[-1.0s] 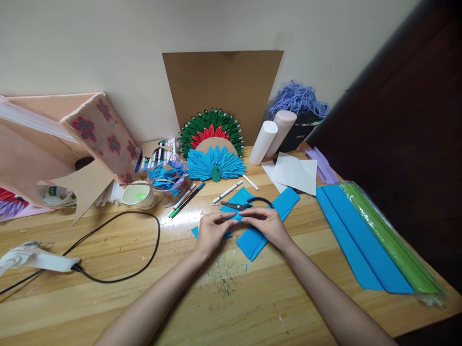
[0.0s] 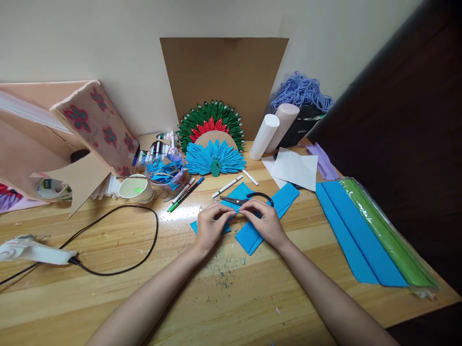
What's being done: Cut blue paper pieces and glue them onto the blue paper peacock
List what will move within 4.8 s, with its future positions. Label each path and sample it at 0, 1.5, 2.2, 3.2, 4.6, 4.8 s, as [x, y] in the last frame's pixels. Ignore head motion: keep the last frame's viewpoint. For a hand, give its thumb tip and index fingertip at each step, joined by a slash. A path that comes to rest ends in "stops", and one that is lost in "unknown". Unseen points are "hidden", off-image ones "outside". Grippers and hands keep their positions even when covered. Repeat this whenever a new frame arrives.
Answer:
left hand: [235, 212]/[236, 213] [238, 214]/[239, 215] [238, 215]/[237, 212] [237, 215]/[235, 209] [241, 214]/[242, 221] [244, 218]/[243, 222]

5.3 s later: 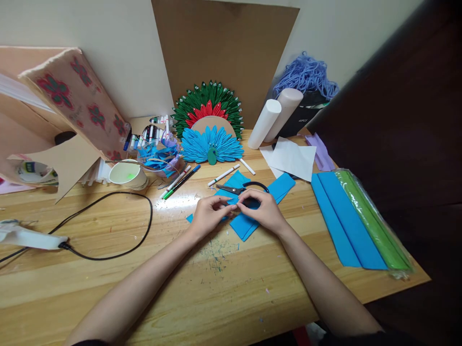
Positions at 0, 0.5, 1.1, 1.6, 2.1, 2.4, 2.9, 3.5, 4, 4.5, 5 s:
left hand: [236, 207]/[234, 204] [234, 203]/[234, 205] [238, 212]/[241, 199] [234, 204]/[236, 204] [235, 207]/[235, 198] [234, 208]/[233, 197] [234, 210]/[227, 199] [232, 203]/[222, 195] [235, 203]/[225, 196] [230, 200]/[223, 193] [237, 207]/[238, 203]
right hand: [239, 204]/[239, 205] [238, 204]/[239, 205] [237, 206]/[242, 200] [239, 203]/[238, 202] [238, 205]/[236, 205] [238, 206]/[234, 207] [237, 208]/[231, 209] [235, 211]/[228, 210] [234, 204]/[235, 205] [236, 202]/[236, 205] [237, 201]/[238, 209]

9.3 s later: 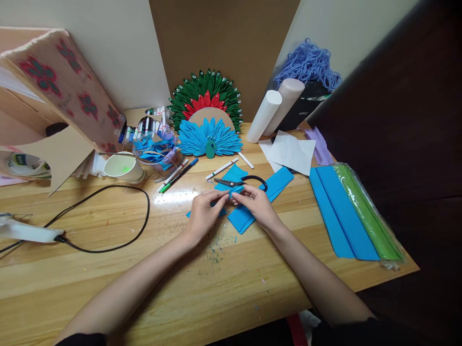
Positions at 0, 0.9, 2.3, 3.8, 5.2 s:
left hand: [229, 197]/[233, 195] [227, 198]/[231, 197] [228, 199]/[228, 202] [230, 196]/[232, 198] [226, 200]/[228, 203]
right hand: [231, 195]/[231, 194] [231, 194]/[232, 194] [227, 199]/[231, 203] [235, 192]/[237, 195] [239, 197]/[237, 196]

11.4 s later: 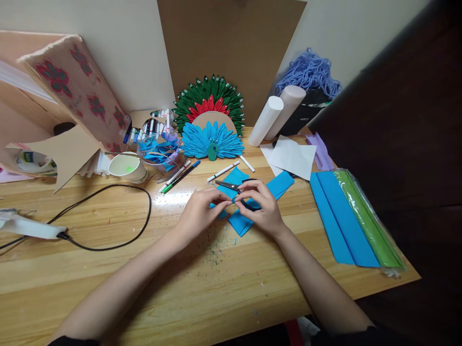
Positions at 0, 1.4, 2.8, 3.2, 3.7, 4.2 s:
right hand: [238, 202]/[237, 202] [237, 200]/[237, 199] [235, 201]/[234, 202] [235, 207]/[232, 204] [237, 206]/[232, 205] [236, 199]/[234, 191]

